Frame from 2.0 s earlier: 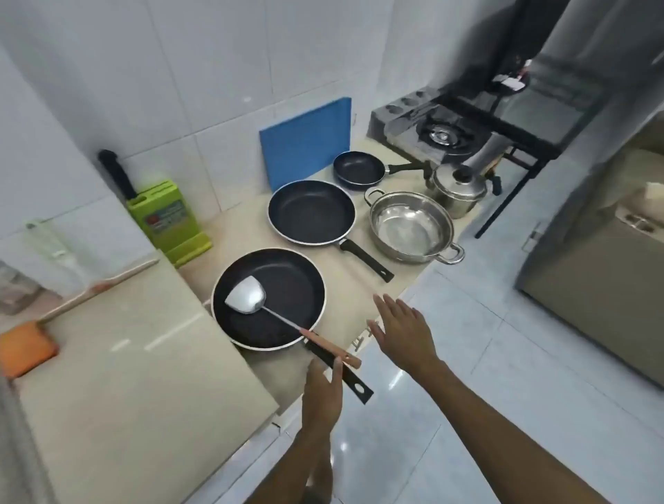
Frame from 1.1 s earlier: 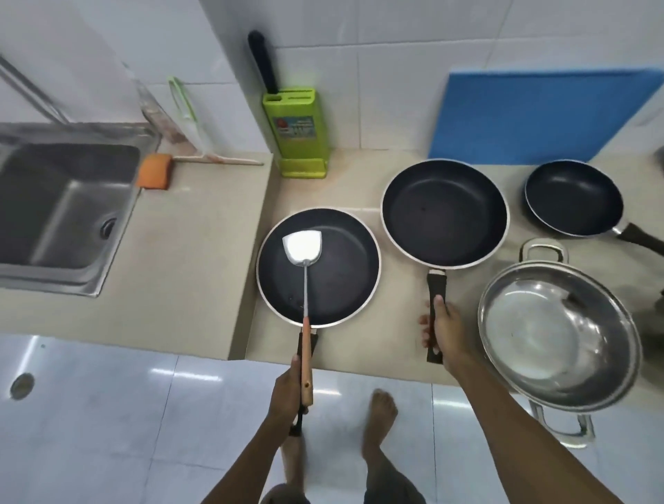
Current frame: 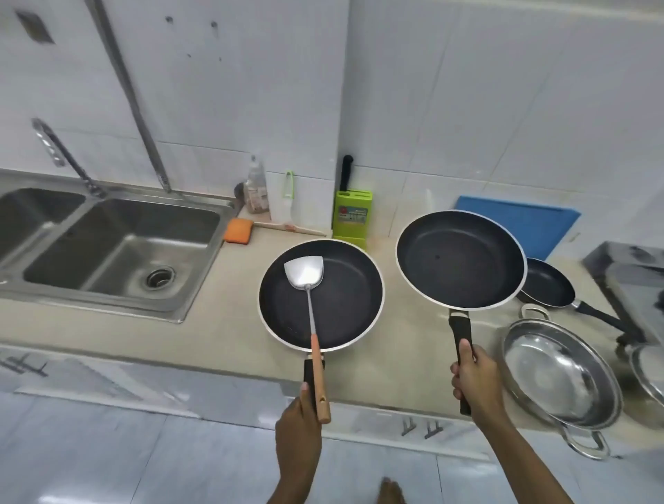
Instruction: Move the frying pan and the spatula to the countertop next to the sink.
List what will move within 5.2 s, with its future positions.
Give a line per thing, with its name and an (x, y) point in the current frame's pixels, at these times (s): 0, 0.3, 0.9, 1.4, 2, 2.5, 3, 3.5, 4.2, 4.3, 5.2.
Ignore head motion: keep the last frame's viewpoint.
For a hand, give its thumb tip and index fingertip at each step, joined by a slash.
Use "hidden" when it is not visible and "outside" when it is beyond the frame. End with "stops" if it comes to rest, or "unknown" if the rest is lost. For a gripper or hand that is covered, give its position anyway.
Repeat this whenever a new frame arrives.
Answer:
large black frying pan: (322, 295) (167, 295) outside outside outside outside outside outside outside outside outside
metal spatula with wooden handle: (312, 327) (159, 332) outside outside outside outside outside outside outside outside outside
black frying pan with silver rim: (461, 260) (351, 253) (66, 234) outside outside outside outside outside outside outside outside
left hand: (305, 388)/(312, 402) (153, 392)/(181, 424) outside outside outside outside outside outside outside outside outside
right hand: (465, 341)/(454, 358) (353, 340)/(344, 349) (91, 301)/(86, 314) outside outside outside outside outside outside outside outside

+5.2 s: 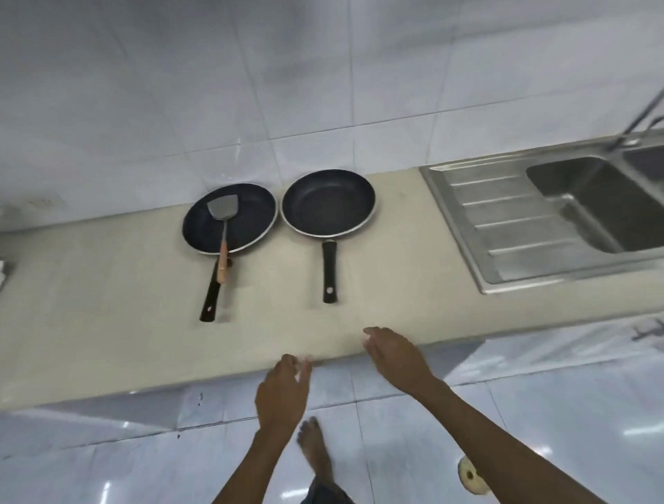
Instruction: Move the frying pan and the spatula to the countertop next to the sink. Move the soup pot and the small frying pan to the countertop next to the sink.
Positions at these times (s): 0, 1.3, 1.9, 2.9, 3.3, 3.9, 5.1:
left hand: (311, 358)/(302, 373) outside outside outside outside outside outside
right hand: (369, 341)/(366, 332) outside outside outside outside outside outside

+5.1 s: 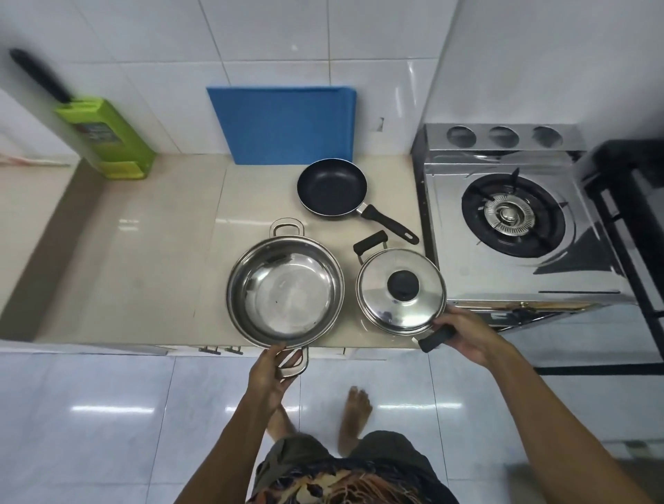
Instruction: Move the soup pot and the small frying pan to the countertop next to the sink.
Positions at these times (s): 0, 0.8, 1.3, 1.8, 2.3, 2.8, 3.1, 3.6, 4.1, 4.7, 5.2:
open stainless steel soup pot: (285, 292) (285, 268) (241, 264) outside outside outside outside outside outside outside outside
small black frying pan: (332, 188) (332, 188) (329, 173) (150, 190) outside outside outside outside outside outside outside
left hand: (286, 347)/(289, 347) (292, 318)/(296, 321) (251, 319)/(256, 317) (1, 391)/(26, 381) outside outside outside outside outside outside outside
right hand: (436, 327)/(425, 312) (381, 215)/(384, 223) (369, 192)/(377, 210) (170, 242)/(187, 255) outside outside outside outside outside outside outside

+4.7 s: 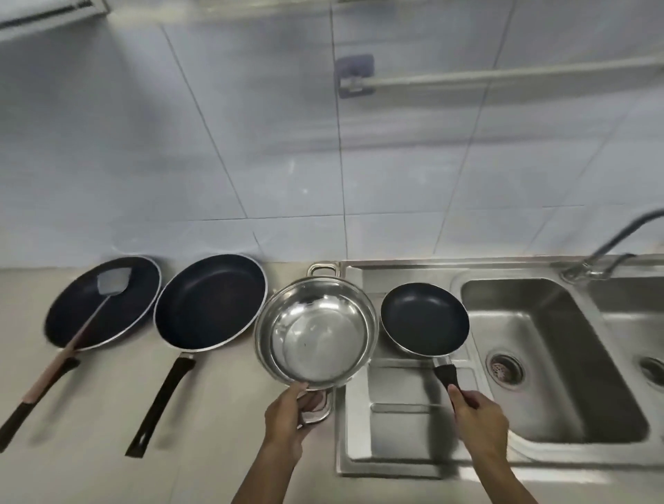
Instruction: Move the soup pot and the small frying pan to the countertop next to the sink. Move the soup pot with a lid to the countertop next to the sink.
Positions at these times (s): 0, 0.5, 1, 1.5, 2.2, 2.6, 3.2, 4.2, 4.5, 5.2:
open stainless steel soup pot: (316, 333) (308, 315) (310, 311) (308, 308) stops
small black frying pan: (424, 320) (411, 303) (407, 289) stops
left hand: (311, 387)/(313, 390) (300, 362)/(301, 367) (302, 354)/(305, 359) (297, 352)/(303, 361) outside/(470, 475) outside outside outside outside outside
right hand: (451, 388)/(450, 405) (425, 365)/(421, 384) (423, 348)/(423, 366) (422, 361)/(425, 365) outside outside outside unknown

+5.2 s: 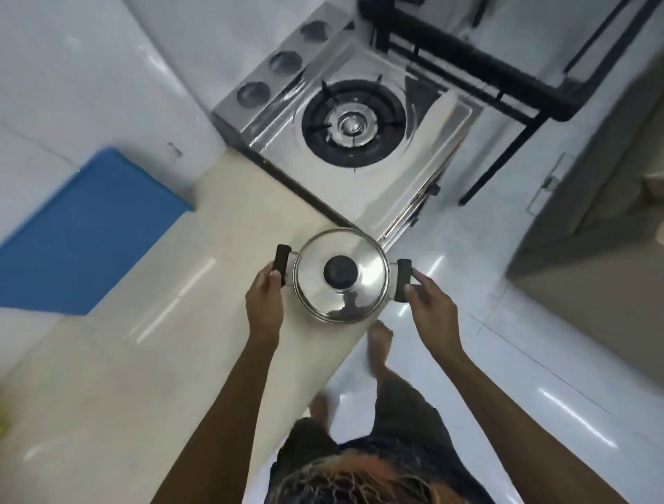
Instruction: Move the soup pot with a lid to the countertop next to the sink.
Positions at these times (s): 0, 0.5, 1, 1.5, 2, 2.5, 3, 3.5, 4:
lidded steel pot with black handles: (341, 275) (336, 286) (205, 489) outside outside outside outside outside outside
left hand: (277, 276)/(281, 267) (282, 321)/(277, 309) outside outside unknown
right hand: (408, 288)/(410, 273) (396, 260)/(390, 248) (242, 448)/(230, 422) outside outside outside outside outside outside

